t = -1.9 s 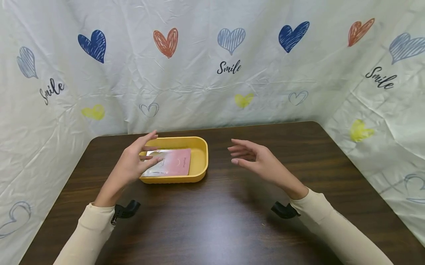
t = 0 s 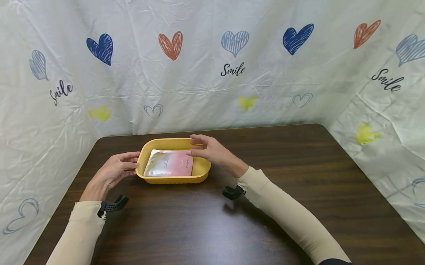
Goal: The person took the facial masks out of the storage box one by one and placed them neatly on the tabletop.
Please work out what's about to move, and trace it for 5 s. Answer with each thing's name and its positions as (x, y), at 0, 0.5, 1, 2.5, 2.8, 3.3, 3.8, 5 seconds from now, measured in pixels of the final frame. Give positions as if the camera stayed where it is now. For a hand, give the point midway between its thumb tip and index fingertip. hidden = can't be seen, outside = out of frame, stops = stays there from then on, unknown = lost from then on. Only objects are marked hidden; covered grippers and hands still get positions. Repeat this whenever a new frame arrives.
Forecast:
pink and silver facial mask packet: (169, 163) (169, 163) (167, 162) (178, 154) (188, 152) (208, 146) (224, 143) (233, 158)
right hand: (193, 145) (185, 149) (187, 148) (198, 146) (209, 144) (230, 140) (246, 138) (255, 150)

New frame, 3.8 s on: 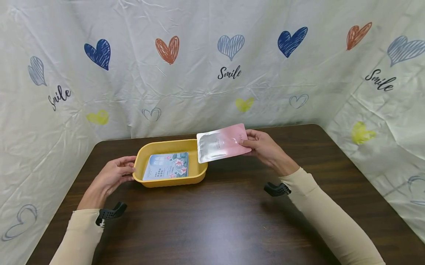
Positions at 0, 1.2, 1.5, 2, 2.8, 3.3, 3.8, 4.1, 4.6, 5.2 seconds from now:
pink and silver facial mask packet: (223, 144) (232, 158) stops
right hand: (244, 138) (253, 149) (255, 148) (257, 148) (258, 147) (248, 145) (234, 144) (225, 145) (209, 145) (188, 151)

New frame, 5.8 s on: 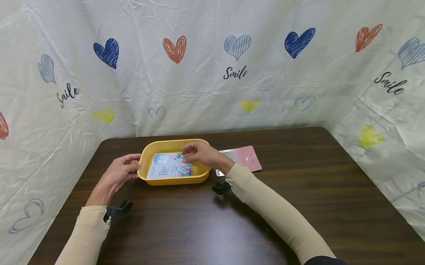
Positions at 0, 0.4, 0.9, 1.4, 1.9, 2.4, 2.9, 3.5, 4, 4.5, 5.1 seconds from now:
blue floral facial mask packet: (170, 165) (170, 165) (170, 165) (169, 165) (168, 164) (167, 163) (167, 162) (167, 163) (168, 163) (169, 160) (186, 150)
right hand: (187, 157) (186, 159) (185, 159) (184, 158) (188, 152) (188, 151) (184, 155) (184, 156) (184, 157) (187, 151) (206, 143)

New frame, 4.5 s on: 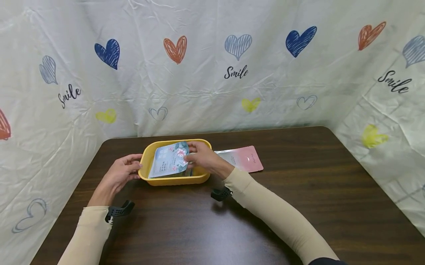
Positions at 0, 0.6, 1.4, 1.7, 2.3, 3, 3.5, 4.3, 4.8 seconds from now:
blue floral facial mask packet: (170, 160) (186, 151) (213, 148) (222, 146) (241, 144) (262, 146) (276, 149) (283, 154) (283, 156)
right hand: (188, 152) (207, 143) (235, 140) (245, 139) (264, 139) (285, 141) (299, 143) (306, 146) (308, 149)

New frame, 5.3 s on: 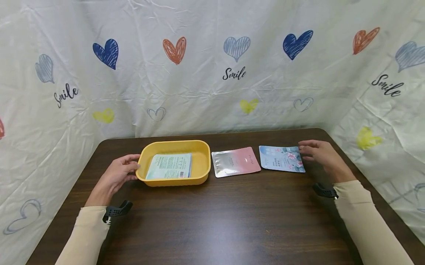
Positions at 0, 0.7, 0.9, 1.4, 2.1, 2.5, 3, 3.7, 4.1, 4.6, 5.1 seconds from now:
right hand: (305, 145) (282, 141) (274, 141) (255, 142) (228, 144) (215, 145) (202, 146) (189, 151) (184, 155) (183, 156) (186, 152)

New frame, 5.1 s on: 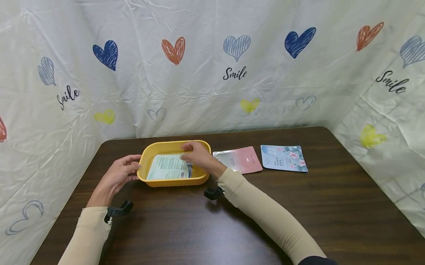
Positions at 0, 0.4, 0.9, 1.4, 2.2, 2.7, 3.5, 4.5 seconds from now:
pale green facial mask packet: (170, 167) (169, 166) (168, 165) (168, 163) (181, 160) (197, 158) (218, 161) (240, 179)
right hand: (186, 153) (182, 159) (184, 156) (180, 160) (196, 152) (214, 152) (236, 154) (257, 171)

